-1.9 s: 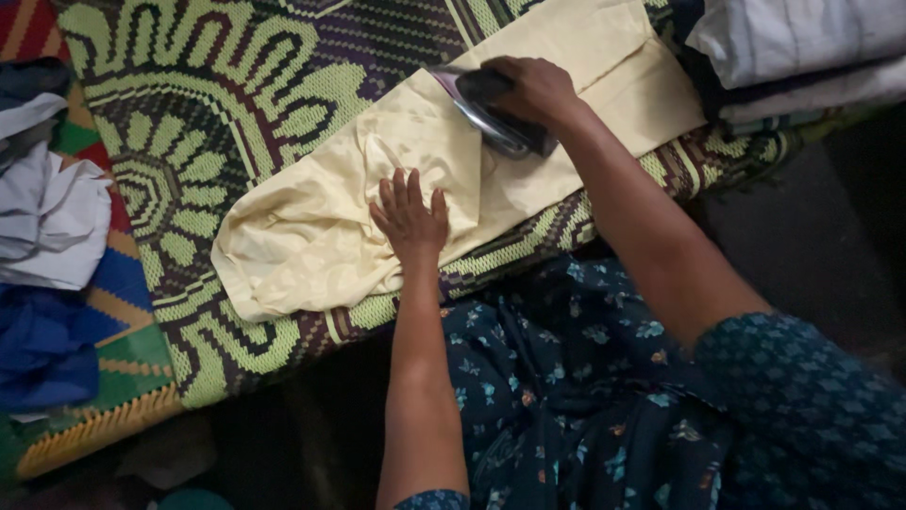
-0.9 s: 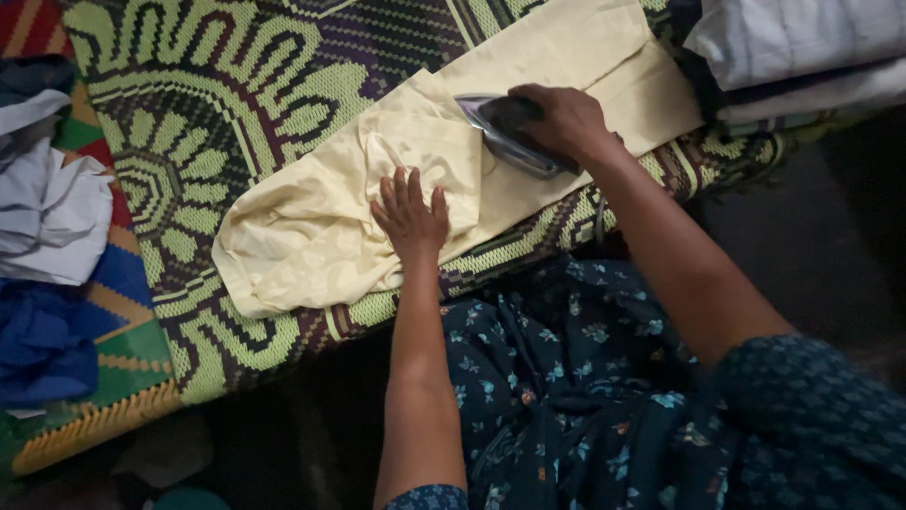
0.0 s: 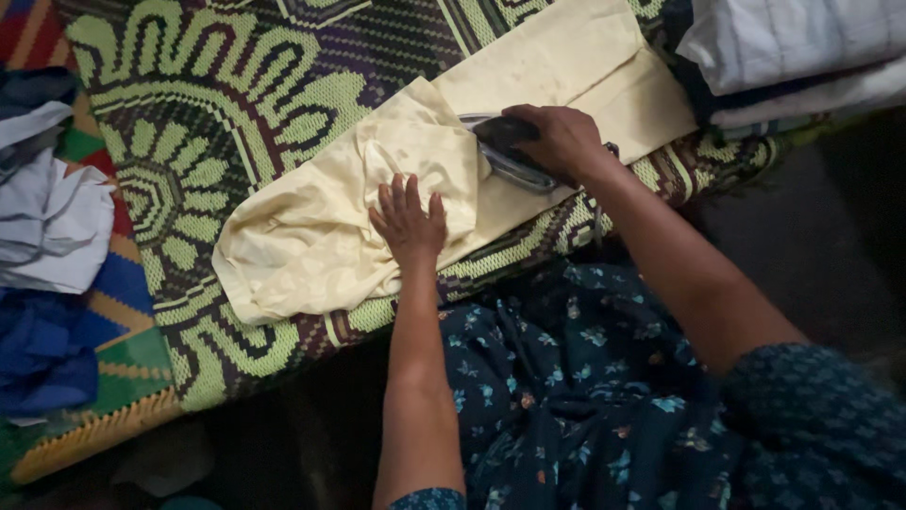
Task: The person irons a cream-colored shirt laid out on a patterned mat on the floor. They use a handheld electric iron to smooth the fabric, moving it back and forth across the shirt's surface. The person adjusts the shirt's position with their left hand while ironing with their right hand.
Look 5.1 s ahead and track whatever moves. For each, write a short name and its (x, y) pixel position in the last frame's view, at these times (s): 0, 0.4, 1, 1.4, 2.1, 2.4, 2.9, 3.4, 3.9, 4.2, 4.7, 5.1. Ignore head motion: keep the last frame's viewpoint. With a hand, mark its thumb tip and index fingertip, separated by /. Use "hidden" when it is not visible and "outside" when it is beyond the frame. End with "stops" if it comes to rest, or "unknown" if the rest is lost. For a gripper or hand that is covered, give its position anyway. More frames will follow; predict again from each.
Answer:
black and chrome electric iron: (515, 150) (485, 110) (510, 147) (480, 104) (497, 132) (479, 116) (512, 157) (484, 111) (521, 163) (493, 116) (522, 160) (505, 137)
right hand: (515, 142)/(507, 107) (487, 98)/(479, 71) (503, 139)/(502, 107) (478, 89)/(476, 61) (487, 124)/(483, 93) (463, 110)/(458, 77) (500, 153)/(496, 121) (476, 100)/(471, 69) (512, 155)/(512, 124) (487, 103)/(480, 72) (514, 157)/(508, 122) (494, 129)/(491, 96)

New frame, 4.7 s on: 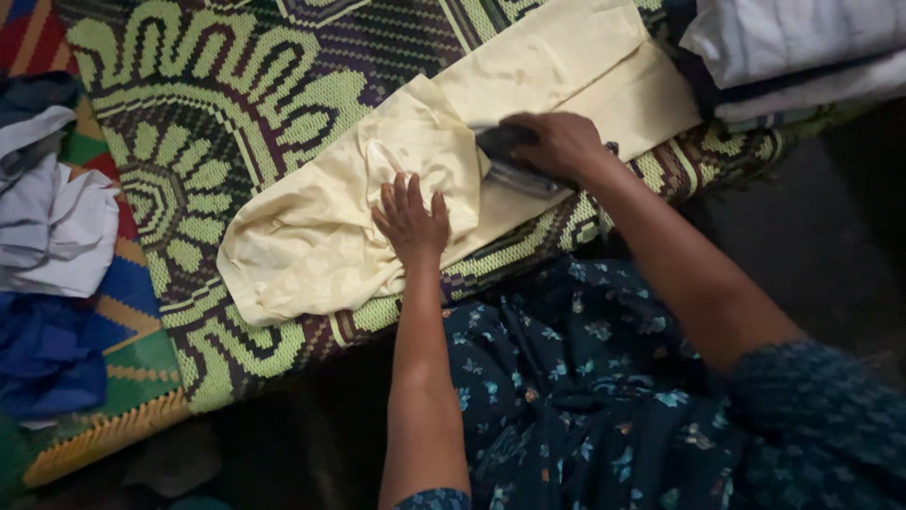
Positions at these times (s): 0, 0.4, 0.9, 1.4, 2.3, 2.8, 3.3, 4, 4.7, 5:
black and chrome electric iron: (521, 157) (504, 135) (511, 151) (499, 125) (513, 135) (505, 121) (514, 135) (515, 136) (507, 118) (505, 113)
right hand: (513, 154)/(507, 120) (493, 127)/(489, 95) (503, 147)/(501, 116) (490, 114)/(485, 84) (508, 125)/(506, 93) (503, 115)/(502, 81) (513, 126)/(510, 93) (513, 127)/(514, 95) (507, 105)/(507, 71) (502, 103)/(504, 68)

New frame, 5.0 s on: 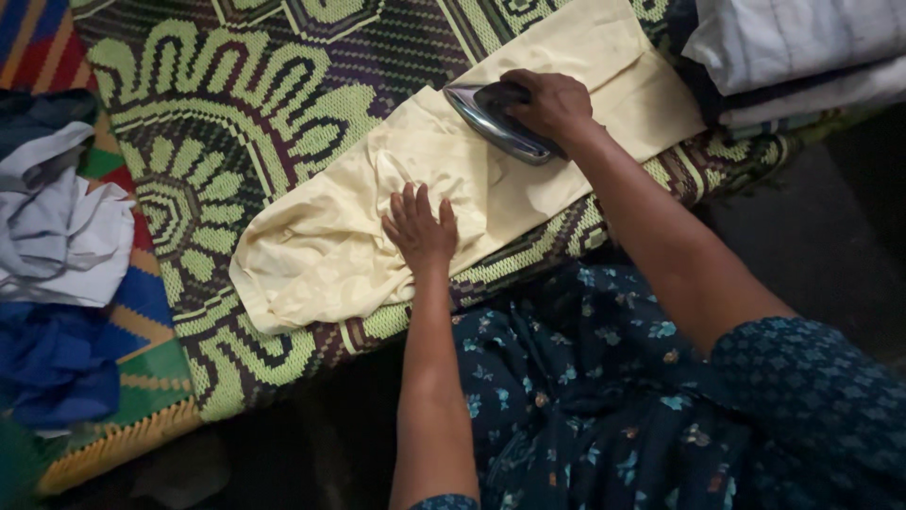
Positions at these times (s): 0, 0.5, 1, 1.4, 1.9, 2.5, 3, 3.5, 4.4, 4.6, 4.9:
black and chrome electric iron: (510, 120) (519, 141) (519, 138) (534, 156) (518, 100) (578, 82) (588, 49) (603, 55) (635, 62) (632, 36) (632, 14)
left hand: (447, 202)/(421, 186) (448, 203)/(423, 187) (448, 203)/(422, 187) (448, 203)/(423, 188) (447, 204)/(421, 188) (473, 180)/(449, 156) stops
right hand: (507, 111)/(508, 76) (517, 133)/(515, 100) (517, 130)/(514, 96) (534, 151)/(534, 117) (522, 80)/(520, 53) (588, 64)/(593, 37) (596, 32)/outside (615, 33)/(625, 8) (644, 45)/(662, 12) (642, 9)/outside outside

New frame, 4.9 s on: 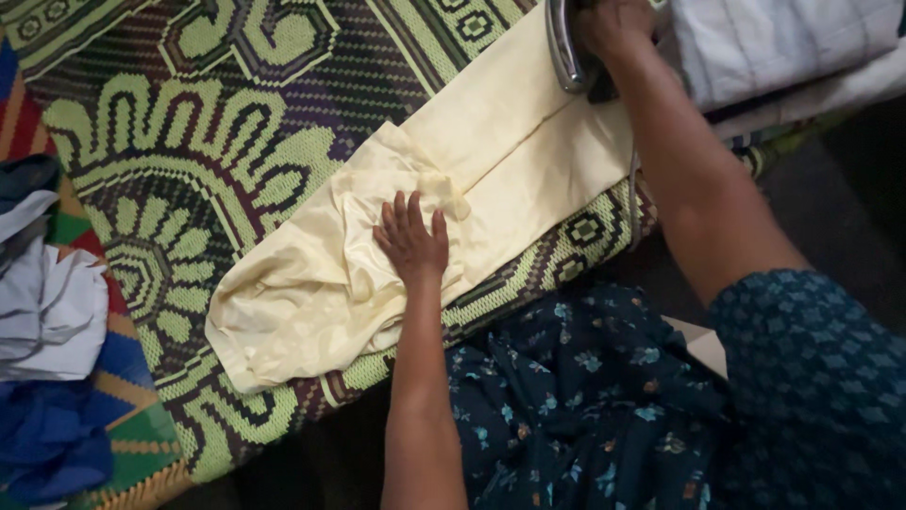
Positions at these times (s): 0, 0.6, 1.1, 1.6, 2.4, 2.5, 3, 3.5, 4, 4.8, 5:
black and chrome electric iron: (580, 38) (583, 112) (574, 117) (535, 109) (507, 153) (496, 140) (497, 153) (464, 153) (486, 180) (497, 133) (526, 147)
right hand: (589, 11)/(596, 5) (589, 98)/(604, 68) (581, 101)/(589, 74) (538, 95)/(547, 65) (510, 144)/(512, 115) (499, 127)/(503, 100) (499, 143)/(499, 118) (467, 142)/(464, 115) (485, 174)/(480, 144) (497, 117)/(502, 95) (527, 130)/(534, 109)

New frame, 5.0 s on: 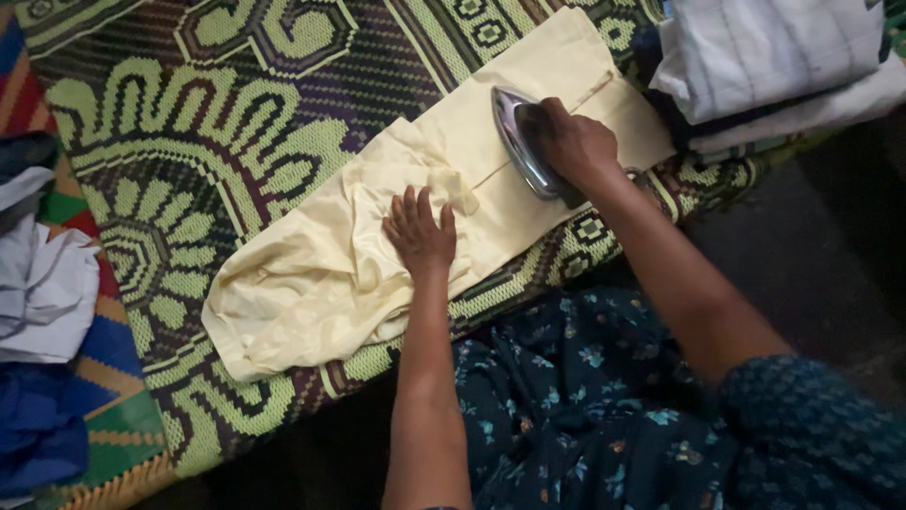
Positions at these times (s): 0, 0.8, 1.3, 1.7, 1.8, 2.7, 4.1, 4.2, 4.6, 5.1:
black and chrome electric iron: (537, 144) (557, 121) (574, 90) (585, 90) (589, 98) (594, 78) (600, 106) (600, 107) (595, 75) (586, 117)
right hand: (539, 128)/(546, 109) (565, 100)/(572, 80) (580, 68)/(590, 46) (584, 64)/(599, 48) (591, 78)/(605, 58) (603, 60)/(613, 33) (607, 88)/(621, 64) (605, 92)/(620, 66) (605, 60)/(622, 28) (594, 99)/(603, 75)

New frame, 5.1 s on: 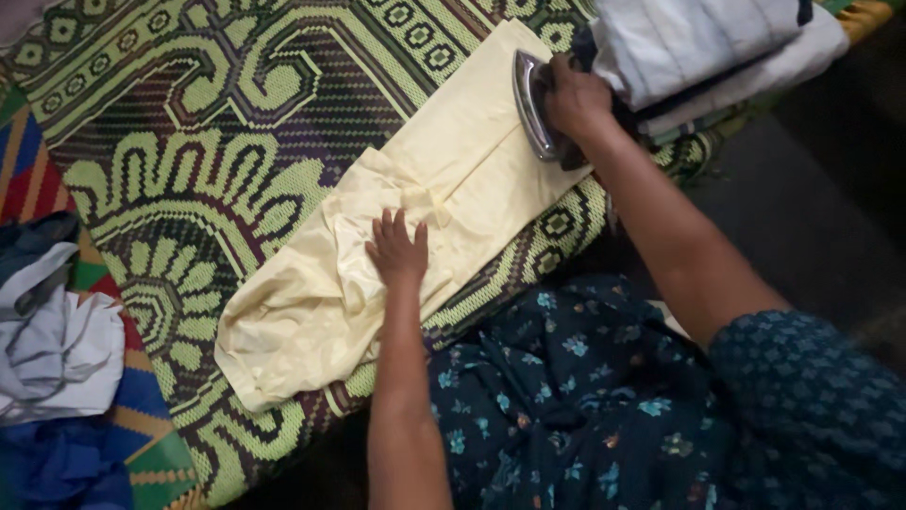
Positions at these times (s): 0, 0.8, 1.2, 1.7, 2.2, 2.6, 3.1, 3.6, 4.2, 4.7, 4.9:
black and chrome electric iron: (548, 108) (522, 114) (514, 132) (486, 131) (484, 145) (470, 173) (434, 151) (449, 183) (425, 168) (451, 192) (436, 178)
left hand: (424, 225)/(399, 210) (441, 245)/(411, 224) stops
right hand: (551, 89)/(557, 65) (522, 96)/(529, 75) (509, 117)/(516, 90) (484, 116)/(486, 93) (478, 133)/(483, 110) (469, 161)/(466, 140) (430, 138)/(425, 117) (442, 174)/(437, 150) (411, 157)/(413, 135) (449, 186)/(442, 160) (433, 167)/(429, 146)

